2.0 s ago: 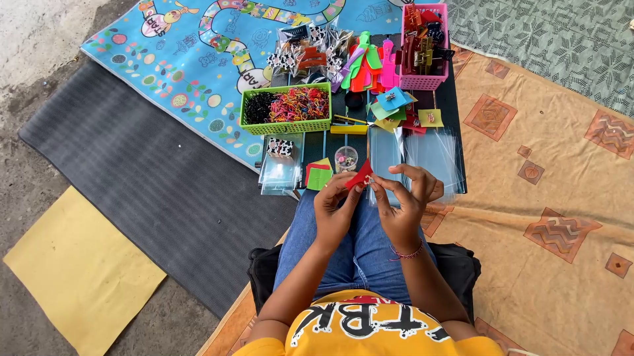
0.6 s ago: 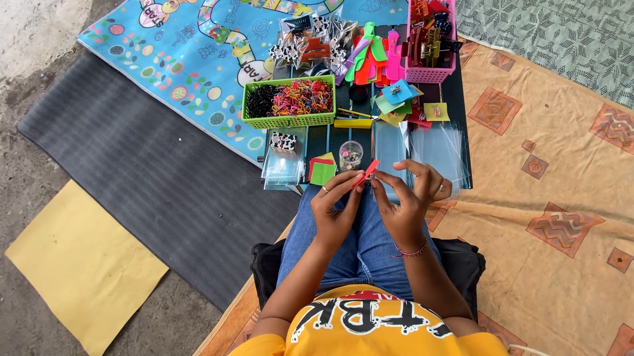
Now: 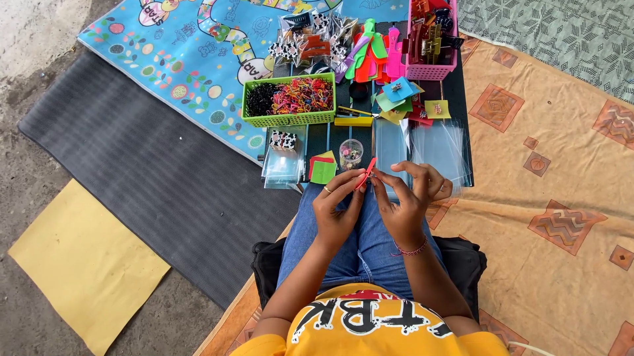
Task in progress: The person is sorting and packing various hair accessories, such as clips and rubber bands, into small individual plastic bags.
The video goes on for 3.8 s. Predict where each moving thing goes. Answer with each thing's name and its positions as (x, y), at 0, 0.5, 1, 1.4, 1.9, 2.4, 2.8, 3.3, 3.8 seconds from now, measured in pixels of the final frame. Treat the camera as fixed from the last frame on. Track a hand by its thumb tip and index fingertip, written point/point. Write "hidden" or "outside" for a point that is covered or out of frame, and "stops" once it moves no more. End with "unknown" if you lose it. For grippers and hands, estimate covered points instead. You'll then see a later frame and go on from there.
red paper card: (368, 172) (356, 170) (336, 175) (342, 176) (345, 175) (346, 176) (340, 176) (334, 169) (335, 173)
small metal ring with charm: (371, 175) (356, 174) (338, 177) (344, 177) (346, 176) (347, 178) hidden hidden hidden
small metal ring with charm: hidden hidden hidden hidden hidden (343, 147) (342, 153) (337, 176) (340, 182)
left hand: (362, 185)/(365, 175) (350, 175)/(351, 169) (333, 180)/(335, 173) (339, 181)/(339, 170) (341, 181)/(341, 170) (342, 182)/(342, 174) (334, 181)/(338, 178) (338, 181)/(342, 177) (340, 183)/(344, 179)
right hand: (371, 173)/(373, 175) (366, 172)/(367, 165) (338, 155)/(348, 151) (340, 155)/(346, 150) (342, 147)/(346, 151) (344, 144)/(344, 140) (344, 157)/(346, 156) (341, 174)/(342, 174) (342, 185)/(342, 177)

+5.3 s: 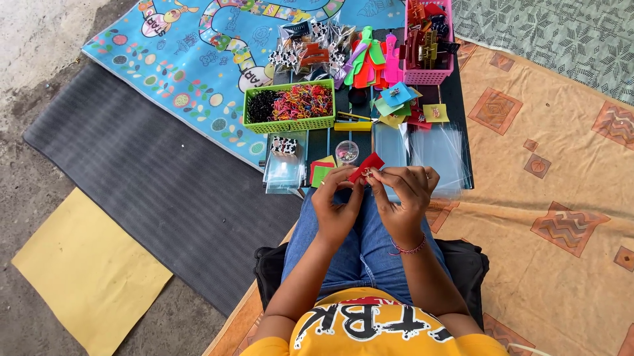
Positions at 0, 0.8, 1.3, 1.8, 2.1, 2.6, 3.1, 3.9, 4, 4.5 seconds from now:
left hand: (362, 177)/(358, 169) (365, 180)/(365, 168) (360, 179)/(368, 172) (358, 180)/(366, 174) (356, 177)/(365, 172) (360, 182)/(365, 176) (367, 187)/(369, 180) (373, 184)/(367, 179) (373, 184)/(367, 179) (360, 178)/(359, 179)
right hand: (368, 172)/(368, 171) (375, 167)/(377, 167) (375, 170)/(377, 170) (371, 174)/(375, 171) (372, 176)/(375, 174) (375, 174)/(375, 176) (374, 175)/(378, 172) (375, 176)/(378, 171) (375, 177)/(378, 171) (377, 175)/(384, 158)

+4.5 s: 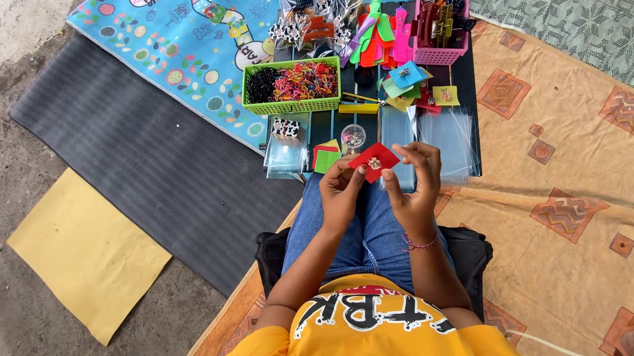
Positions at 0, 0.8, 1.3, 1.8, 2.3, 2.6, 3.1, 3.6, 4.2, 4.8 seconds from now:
red paper card: (374, 162) (373, 169) (370, 167) (435, 96) (427, 75) stops
small metal ring with charm: (372, 162) hidden hidden (434, 95) (426, 73) stops
small metal ring with charm: (376, 164) hidden hidden (436, 100) (428, 76) stops
left hand: (365, 166)/(363, 167) (372, 174)/(366, 164) (368, 172)/(362, 159) (375, 202)/(375, 195) (380, 203)/(381, 194) (381, 204)/(382, 194) (385, 207)/(386, 197) (380, 210)/(379, 198) stops
right hand: (384, 165)/(393, 146) (379, 167)/(390, 145) (374, 171)/(382, 148) (439, 99)/(451, 90) (435, 81)/(447, 68) (433, 77)/(443, 61) (363, 150)/(358, 154) (332, 171)/(330, 163) (333, 165)/(332, 164) (334, 164)/(332, 164)

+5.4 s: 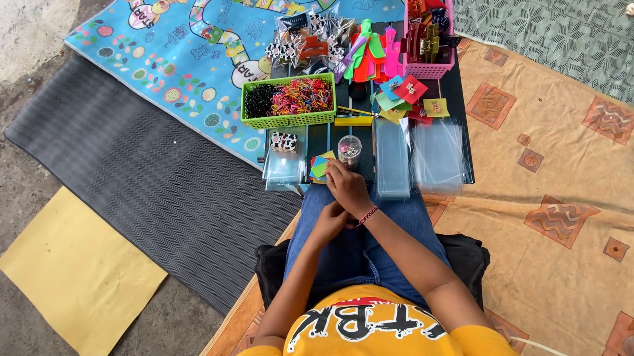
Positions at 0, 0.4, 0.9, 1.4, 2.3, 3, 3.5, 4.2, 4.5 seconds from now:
green paper card: (321, 169) (320, 168) (319, 167) (335, 171) (353, 192) stops
left hand: (351, 210)/(353, 205) (326, 198)/(326, 184) (328, 196)/(326, 179) (328, 189)/(329, 175) (348, 191)/(348, 202) stops
right hand: (329, 173)/(328, 174) (327, 175)/(327, 176) (327, 172)/(325, 173) (352, 171)/(346, 169) (341, 149)/(342, 146) (346, 161)/(350, 148) stops

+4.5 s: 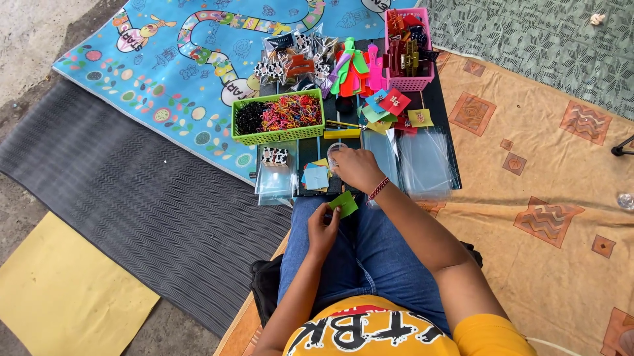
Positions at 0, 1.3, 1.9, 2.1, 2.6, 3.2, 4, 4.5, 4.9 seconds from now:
small silver ring with charm: hidden hidden (337, 212) (339, 213) (340, 211) (341, 212) (337, 216) (335, 221) (350, 198)
left hand: (337, 206)/(335, 216) (336, 212)/(341, 212) (339, 214)/(344, 213) (336, 214)/(345, 213) (334, 213)/(344, 212) (333, 210)/(325, 198) (331, 205)/(334, 201) (327, 203)/(331, 202) (341, 200)/(341, 190)
right hand: (334, 168)/(336, 158) (330, 207)/(331, 199) (340, 213)/(337, 208) (343, 213)/(339, 209) (341, 214)/(340, 208) (343, 213)/(342, 208) (339, 219)/(339, 215) (337, 226)/(336, 219) (351, 203)/(351, 195)

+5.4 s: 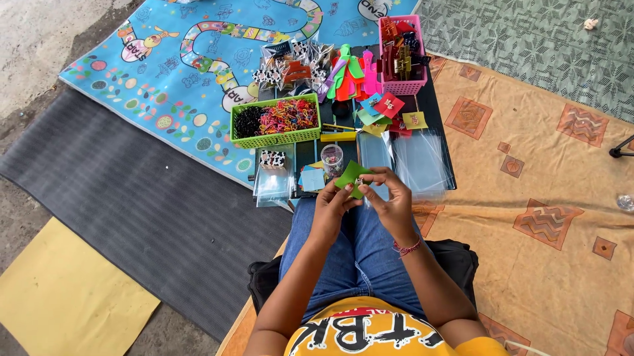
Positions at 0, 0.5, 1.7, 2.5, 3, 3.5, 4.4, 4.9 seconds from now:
green paper card: (353, 178) (360, 169) (368, 174) (373, 178) (374, 180) (374, 179) (378, 178) (371, 179)
small silver ring with charm: (359, 183) (367, 176) (373, 183) (380, 183) (380, 184) (379, 185) (381, 183) (374, 184)
left hand: (348, 185)/(353, 180) (356, 177)/(358, 171) (360, 182)/(366, 177) (368, 186)/(377, 177) (365, 191)/(375, 182) (362, 190)/(369, 179) (368, 191)/(375, 175) (356, 184)/(368, 171)
right hand: (356, 186)/(359, 176) (369, 176)/(371, 173) (371, 183)/(375, 181) (378, 184)/(383, 180) (380, 184)/(383, 182) (379, 186)/(382, 181) (378, 183)/(383, 181) (368, 184)/(377, 183)

